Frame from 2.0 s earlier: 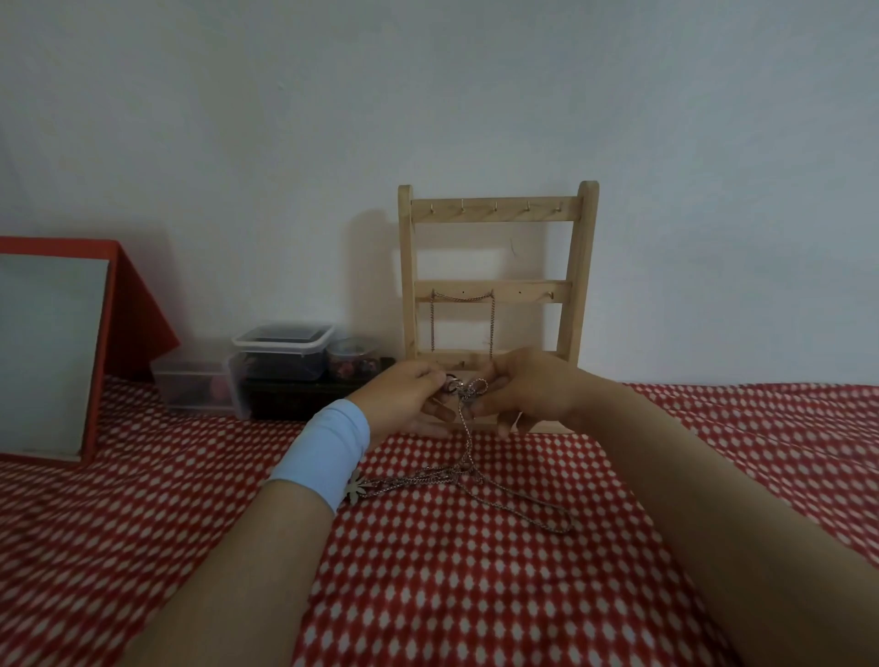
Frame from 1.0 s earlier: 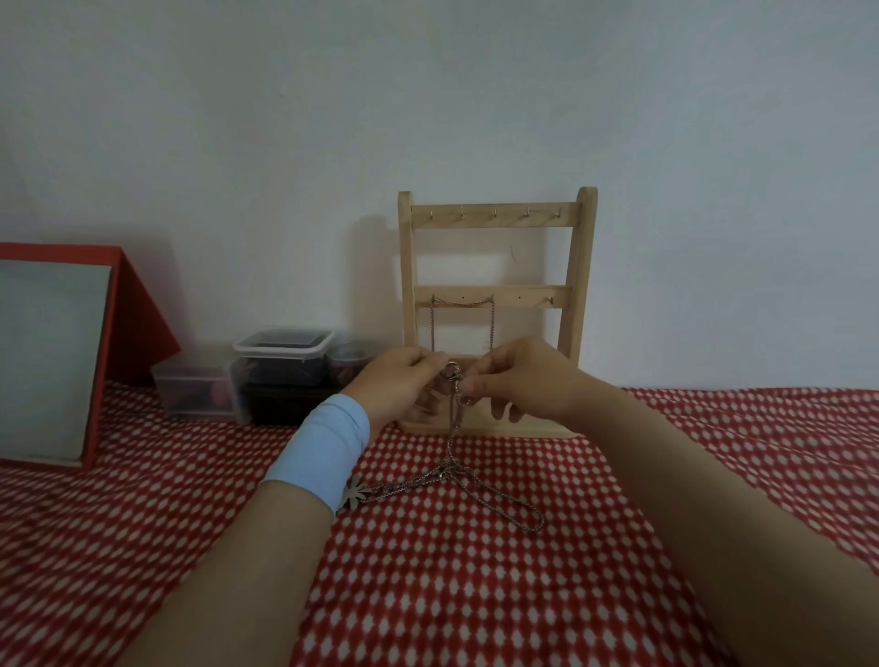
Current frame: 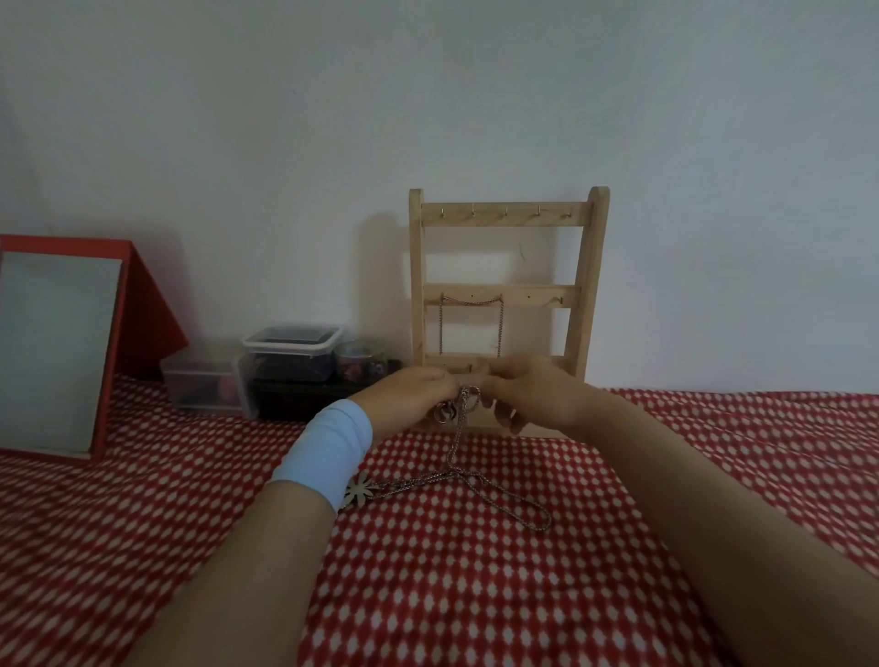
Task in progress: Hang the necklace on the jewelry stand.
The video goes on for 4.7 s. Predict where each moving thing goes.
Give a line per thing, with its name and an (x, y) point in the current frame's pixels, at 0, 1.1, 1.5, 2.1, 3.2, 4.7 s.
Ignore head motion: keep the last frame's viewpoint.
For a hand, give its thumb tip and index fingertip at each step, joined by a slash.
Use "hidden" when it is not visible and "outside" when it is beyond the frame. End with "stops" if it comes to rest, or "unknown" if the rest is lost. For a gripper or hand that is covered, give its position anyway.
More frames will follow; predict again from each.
tangled silver chain necklaces with pendants: (457, 435) (478, 445) (468, 474) (443, 474) (435, 444) (414, 422)
left hand: (457, 386)/(460, 408) (444, 404)/(457, 410) (454, 476)/(453, 466) (398, 506)/(402, 470) (322, 409)/(320, 437) (351, 361)/(350, 396)
right hand: (471, 377)/(474, 399) (499, 350)/(491, 382) (502, 418)/(526, 426) (458, 460)/(469, 456) (443, 434)/(439, 440) (422, 440)/(424, 458)

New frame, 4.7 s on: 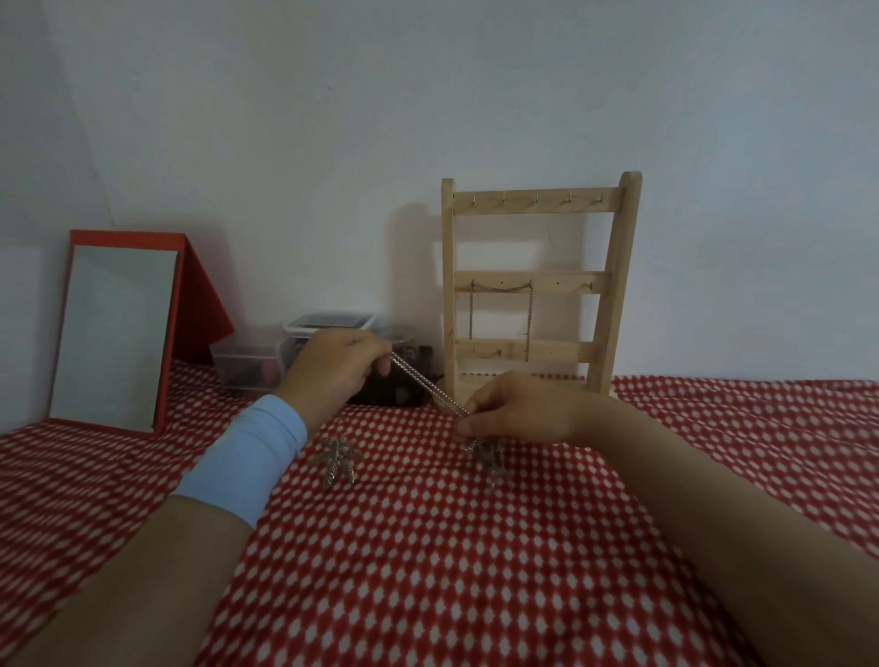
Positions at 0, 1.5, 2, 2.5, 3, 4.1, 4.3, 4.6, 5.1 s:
tangled silver chain necklaces with pendants: (446, 402) (440, 438) (445, 423) (449, 425) (442, 443) (442, 423) (459, 428) (450, 440) (438, 424)
left hand: (387, 343)/(388, 375) (407, 418)/(420, 416) (442, 410)/(454, 416) (436, 400)/(451, 407) (445, 418)/(441, 403) (424, 415)/(430, 389) (448, 405)/(457, 392) (458, 414)/(458, 403) (442, 395)/(453, 393)
right hand: (455, 419)/(456, 436) (459, 430)/(461, 432) (442, 421)/(437, 415) (453, 381)/(481, 425) (452, 389)/(458, 398) (457, 404)/(472, 433) (458, 384)/(446, 415) (458, 395)/(441, 393) (452, 377)/(453, 371)

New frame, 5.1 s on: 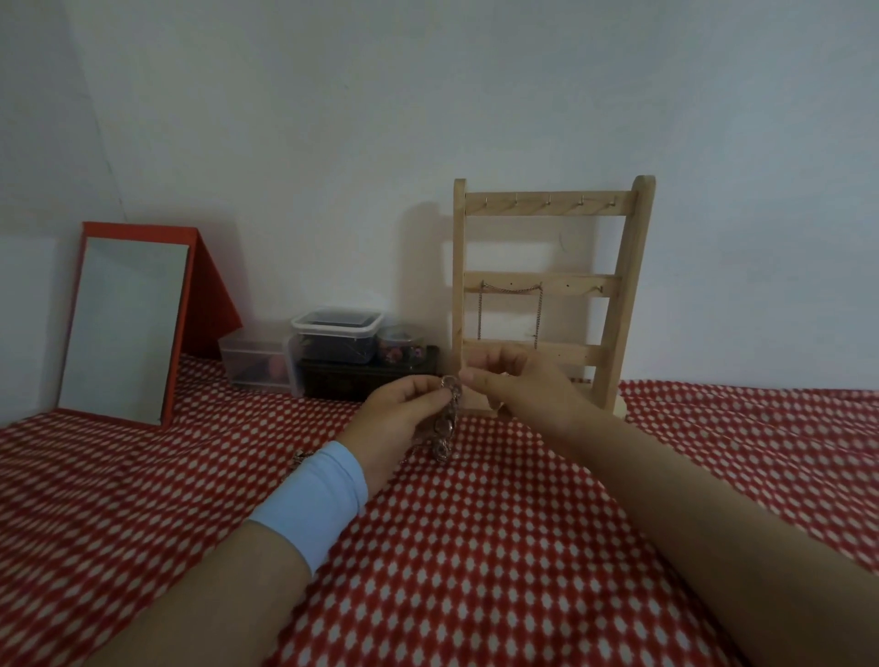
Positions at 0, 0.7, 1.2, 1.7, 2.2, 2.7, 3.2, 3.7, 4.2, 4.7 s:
tangled silver chain necklaces with pendants: (445, 424) (468, 459) (453, 446) (476, 414) (465, 400) (468, 395) (446, 399) (479, 408) (463, 400) (464, 402)
left hand: (450, 394)/(461, 393) (475, 429)/(470, 395) (443, 448)/(439, 455) (494, 400)/(495, 391) (469, 396)/(486, 372) (469, 374)/(477, 362) (427, 379)/(426, 385) (479, 381)/(496, 387) (475, 369)/(480, 376) (464, 365)/(481, 369)
right hand: (460, 377)/(462, 371) (478, 392)/(458, 394) (474, 428)/(463, 428) (495, 373)/(479, 367) (496, 404)/(481, 380) (504, 399)/(496, 402) (485, 372)/(479, 396) (492, 355)/(485, 373) (490, 370)/(491, 380) (475, 376)/(479, 386)

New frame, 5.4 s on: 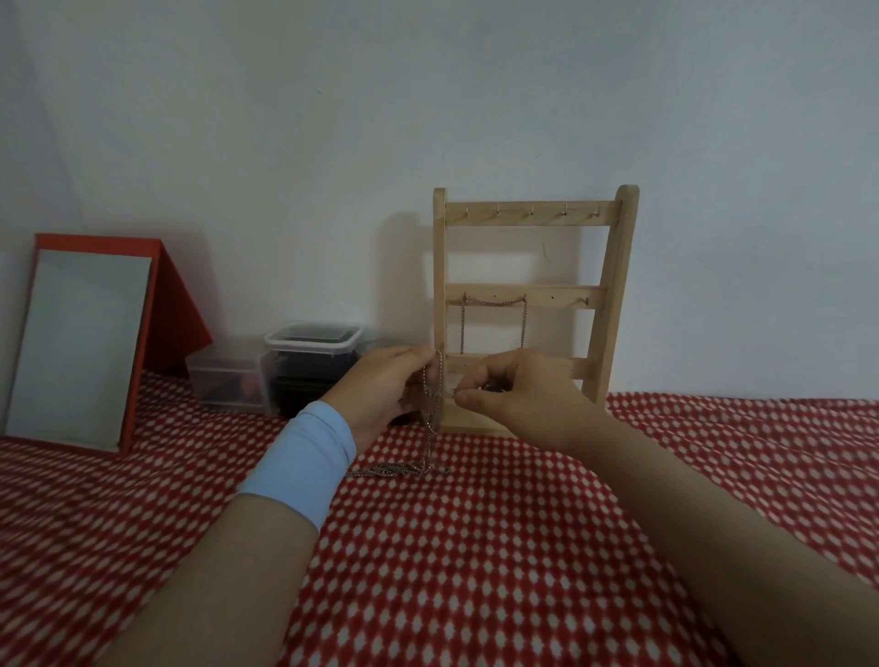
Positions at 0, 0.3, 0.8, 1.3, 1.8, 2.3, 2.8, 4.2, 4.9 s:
tangled silver chain necklaces with pendants: (433, 413) (435, 414) (445, 428) (441, 408) (451, 413) (450, 423) (447, 424) (453, 431) (448, 423)
left hand: (434, 347)/(441, 372) (438, 348)/(456, 361) (470, 401)/(476, 361) (461, 370)/(465, 367) (461, 351)/(469, 356) (475, 362)/(479, 354) (460, 405)/(466, 398) (460, 401)/(464, 394) (456, 382)/(462, 392)
right hand: (457, 393)/(456, 399) (455, 389)/(464, 414) (470, 371)/(457, 386) (467, 398)/(458, 407) (466, 394)/(452, 387) (456, 392)/(451, 391) (469, 389)/(459, 392) (454, 408)/(468, 412) (459, 389)/(461, 416)

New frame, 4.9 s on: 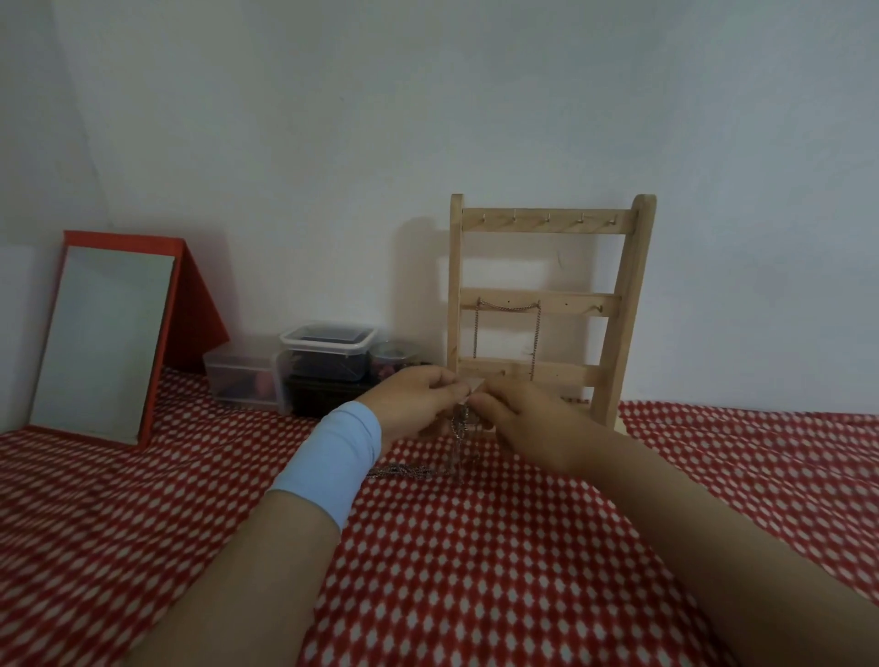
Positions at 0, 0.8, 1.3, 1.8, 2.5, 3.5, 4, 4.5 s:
tangled silver chain necklaces with pendants: (460, 426) (445, 449) (453, 437) (464, 433) (457, 424) (475, 414) (485, 411) (483, 422)
left hand: (468, 386)/(474, 395) (455, 412)/(456, 433) (466, 390)/(472, 417) (474, 390)/(474, 408) (457, 369)/(457, 405) (456, 375)/(478, 392) (491, 387)/(503, 385) (488, 429)/(491, 421)
right hand: (471, 392)/(473, 419) (470, 416)/(476, 428) (472, 398)/(481, 438) (480, 399)/(481, 425) (488, 379)/(481, 397) (510, 346)/(528, 370) (502, 354)/(476, 335) (512, 346)/(530, 350)

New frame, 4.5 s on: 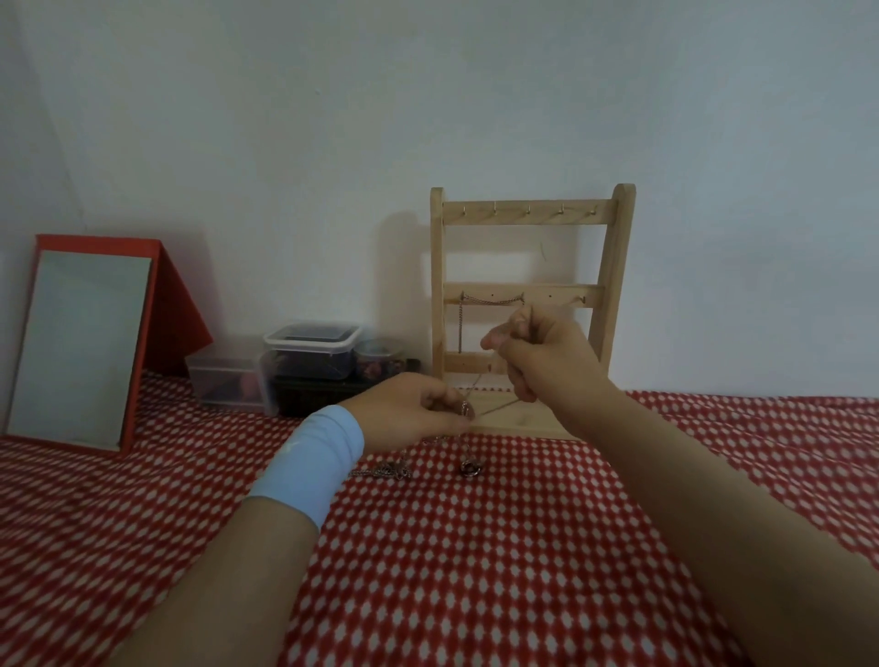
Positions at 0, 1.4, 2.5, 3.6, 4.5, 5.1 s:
tangled silver chain necklaces with pendants: (468, 417) (459, 415) (470, 424) (464, 447) (465, 436) (426, 473)
left hand: (473, 423)/(477, 416) (463, 396)/(485, 396) (473, 388)/(479, 387) (441, 421)/(454, 430) (434, 410)/(438, 427) (392, 436)/(420, 450)
right hand: (495, 339)/(513, 343) (482, 368)/(481, 404) (471, 385)/(471, 405) (477, 405)/(472, 406) (500, 395)/(485, 408) (473, 408)/(456, 416)

